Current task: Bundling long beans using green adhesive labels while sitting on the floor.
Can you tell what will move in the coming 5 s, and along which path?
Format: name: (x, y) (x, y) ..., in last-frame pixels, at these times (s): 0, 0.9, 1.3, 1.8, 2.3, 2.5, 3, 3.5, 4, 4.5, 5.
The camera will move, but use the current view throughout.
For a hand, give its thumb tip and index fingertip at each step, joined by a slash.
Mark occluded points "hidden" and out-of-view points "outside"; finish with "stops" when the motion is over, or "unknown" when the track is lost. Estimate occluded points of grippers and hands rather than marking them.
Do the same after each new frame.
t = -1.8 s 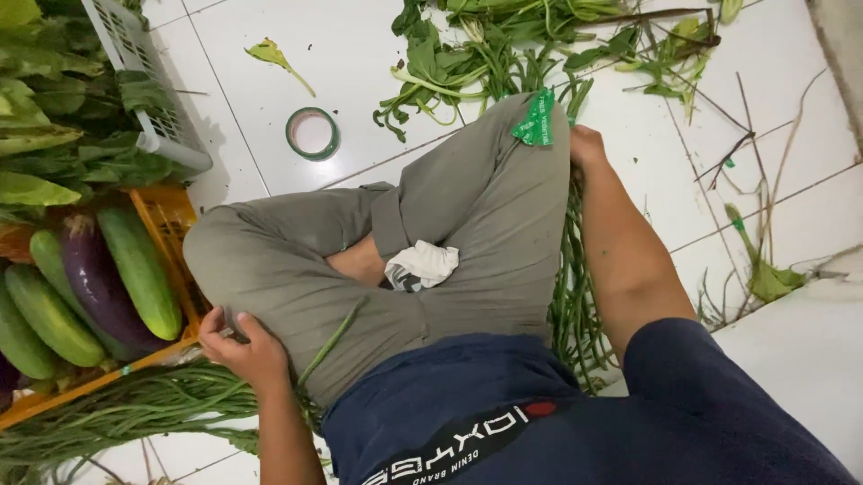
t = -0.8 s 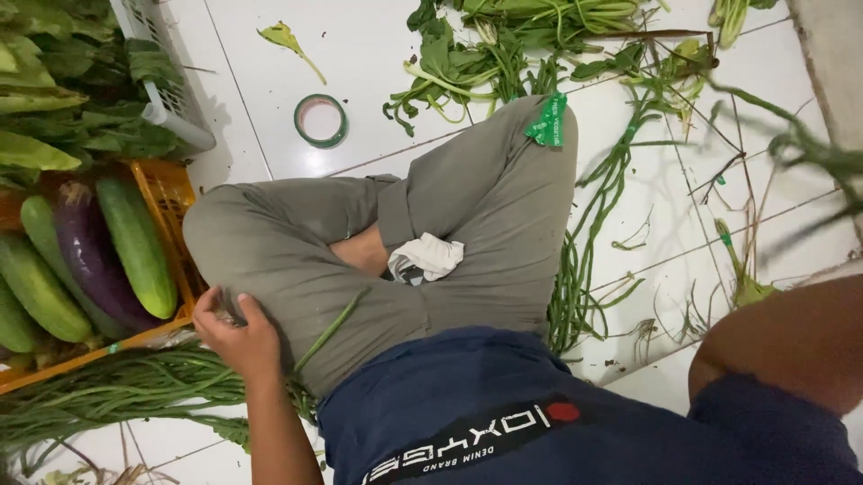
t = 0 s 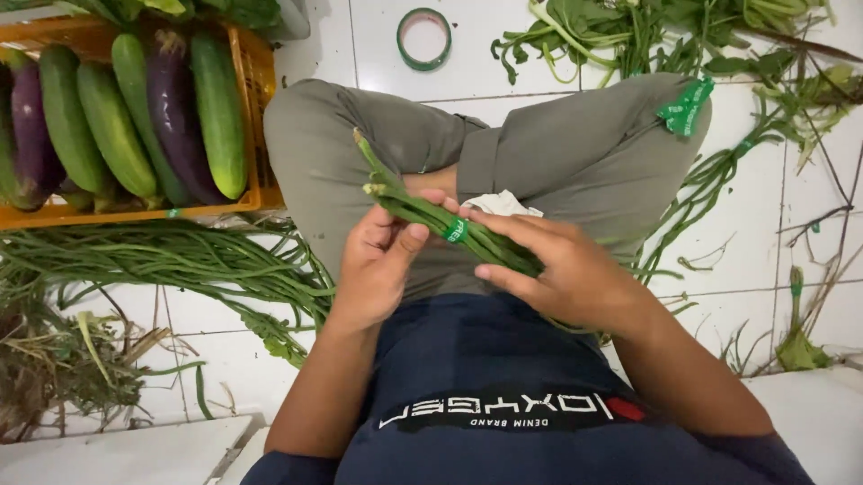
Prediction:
bunch of long beans: (502, 251) (492, 254) (500, 277) (502, 282) (481, 274) (492, 287) (496, 280) (485, 267) (498, 268) (486, 261) (487, 281)
green adhesive label strip: (456, 230) (466, 247) (461, 260) (466, 266) (466, 260) (471, 266) (476, 266) (468, 256) (471, 253) (460, 243) (506, 190)
left hand: (428, 224)/(439, 191) (415, 236)/(418, 204) (409, 233)/(419, 200) (421, 244)/(424, 207) (425, 243)/(426, 208) (429, 248)/(429, 213) (429, 265)/(415, 239) (449, 259)/(411, 210) (438, 272)/(399, 259) (390, 232)/(378, 243) (429, 289)/(395, 326)
right hand: (483, 272)/(470, 213) (509, 260)/(492, 249) (508, 281)/(523, 275) (494, 274)/(491, 263) (492, 260)/(485, 255) (490, 269)/(487, 262) (492, 255)/(483, 257) (483, 253)/(480, 248) (486, 233)/(473, 237) (481, 223)/(476, 228) (536, 158)/(532, 158)

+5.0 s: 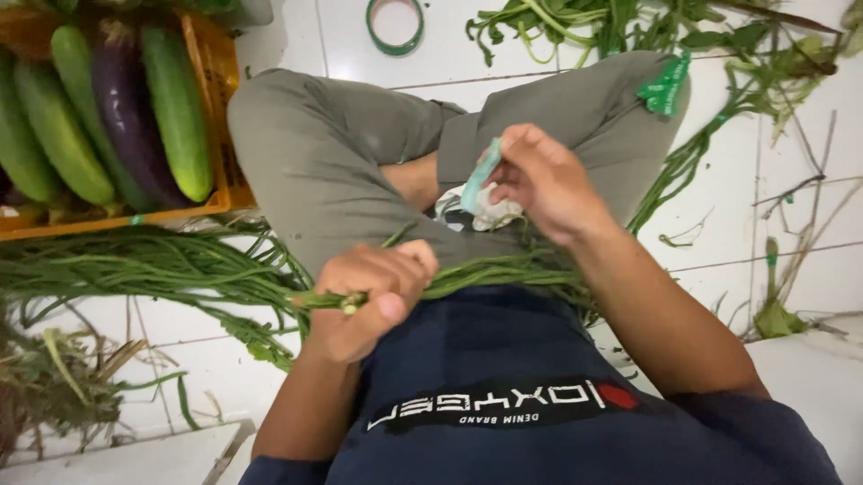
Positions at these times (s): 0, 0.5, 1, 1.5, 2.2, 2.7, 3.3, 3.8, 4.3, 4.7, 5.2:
bunch of long beans: (465, 275) (480, 269) (480, 264) (475, 272) (387, 260) (290, 296) (190, 277) (221, 276) hidden hidden hidden
green adhesive label strip: (480, 176) (678, 41) (659, 73) (660, 85) (640, 81) stops
left hand: (403, 292)/(372, 332) (361, 260)/(355, 305) (358, 241)/(361, 289) (338, 234)/(332, 285) (142, 232)/(182, 290) (29, 332)/(63, 339) outside (125, 233)/(75, 263) (282, 244)/(282, 249) (275, 264)/(265, 250) (220, 243)/(213, 239)
right hand: (508, 142)/(504, 143) (721, 13)/(721, 9) (642, 119)/(646, 109) (637, 113)/(681, 57) (464, 288)/(455, 267) (444, 287)/(461, 296) (194, 304)/(157, 255) (354, 212)/(334, 184) (600, 151)/(595, 133) (667, 122)/(672, 105) (638, 184)/(661, 182)

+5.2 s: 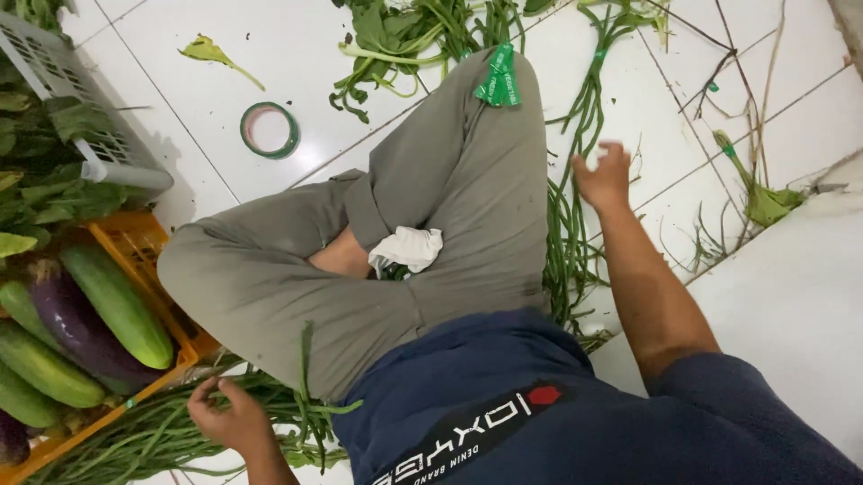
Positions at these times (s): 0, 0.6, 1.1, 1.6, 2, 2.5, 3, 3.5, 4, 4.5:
bunch of long beans: (576, 162) (573, 161) (637, 173) (362, 323) outside outside outside outside outside outside
green adhesive label strip: (599, 54) (598, 68) outside (376, 184) (182, 412) (241, 366) (218, 406) (232, 443) (223, 448) (240, 438)
left hand: (221, 384)/(214, 383) (231, 372)/(225, 370) (199, 387)/(188, 386) (279, 331)/(263, 271) (197, 383)/(256, 315) (242, 361)/(238, 325) (236, 389)/(230, 346) (291, 399)/(268, 363) (301, 412)/(257, 416) (335, 401)/(292, 413)
right hand: (578, 157)/(600, 145) (574, 131)/(580, 141) (667, 84)/(688, 77) (486, 258)/(503, 270) (377, 389)/(342, 287) (392, 323)/(358, 282) (381, 347)/(346, 325) (361, 400)/(340, 379) (335, 384)/(321, 372) (343, 379)/(332, 375)

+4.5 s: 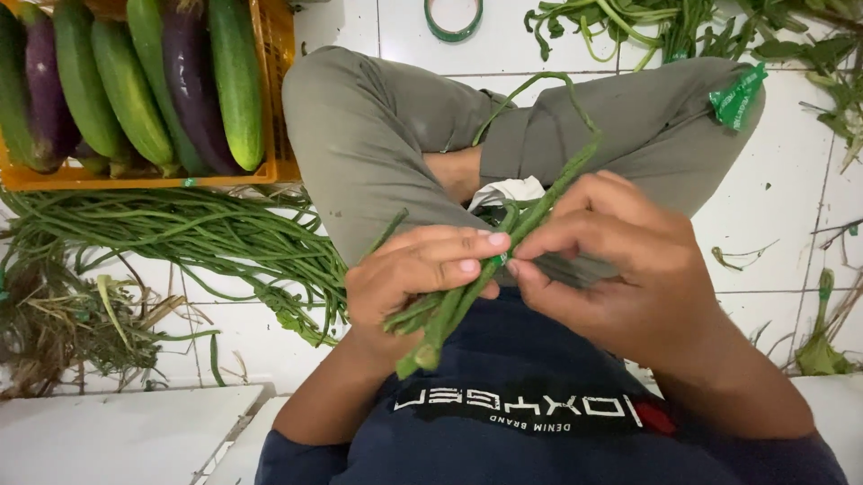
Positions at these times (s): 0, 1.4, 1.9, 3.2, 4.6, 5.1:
bunch of long beans: (523, 226) (529, 239) (522, 260) (481, 253) (499, 235) (492, 228)
green adhesive label strip: (500, 259) (500, 265) (499, 271) (459, 284) (735, 90) (711, 99)
left hand: (493, 286)/(475, 272) (493, 289)/(481, 272) (507, 312)/(479, 273) (462, 171)/(430, 195) (377, 156)/(372, 176) (368, 153)/(367, 173)
right hand: (519, 270)/(526, 259) (515, 280)/(524, 259) (513, 270)/(522, 275) (489, 321)/(493, 319) (751, 92)/(774, 79) (679, 113)/(742, 58)

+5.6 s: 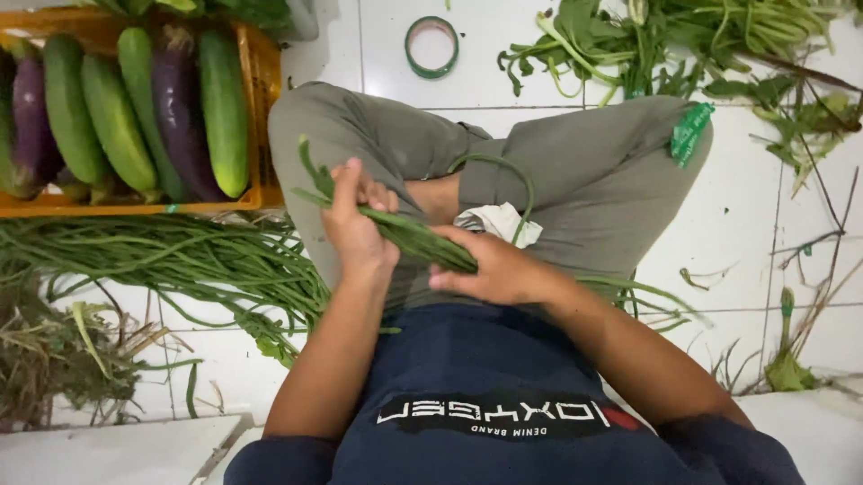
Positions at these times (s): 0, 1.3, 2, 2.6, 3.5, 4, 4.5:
bunch of long beans: (438, 249) (210, 299) (213, 296) hidden hidden hidden hidden
left hand: (345, 161)/(348, 204) outside/(36, 255) (144, 226)/(87, 236) (179, 239)/(141, 230) (213, 179)/(207, 170) (217, 189)/(211, 181) (208, 200)/(200, 190)
right hand: (437, 288)/(434, 245) (339, 303)/(336, 285) (365, 251)/(340, 219) (608, 196)/(608, 167) (620, 243)/(620, 240) (624, 243)/(625, 241) (699, 234)/(712, 234)

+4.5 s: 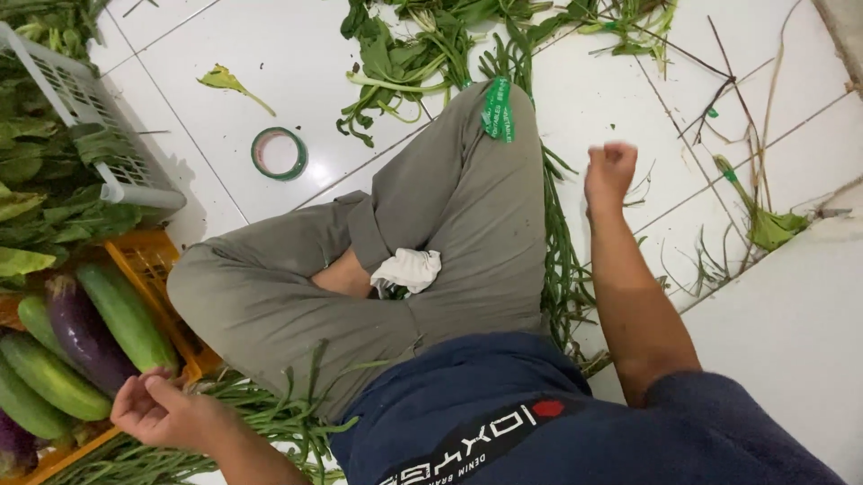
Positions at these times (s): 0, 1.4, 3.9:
bunch of long beans: (558, 249) (559, 191) (588, 171)
left hand: (150, 386)/(136, 383) (137, 398)/(121, 397) (174, 338)/(154, 339)
right hand: (593, 151)/(605, 144) (580, 98)/(571, 94) (683, 116)/(690, 115)

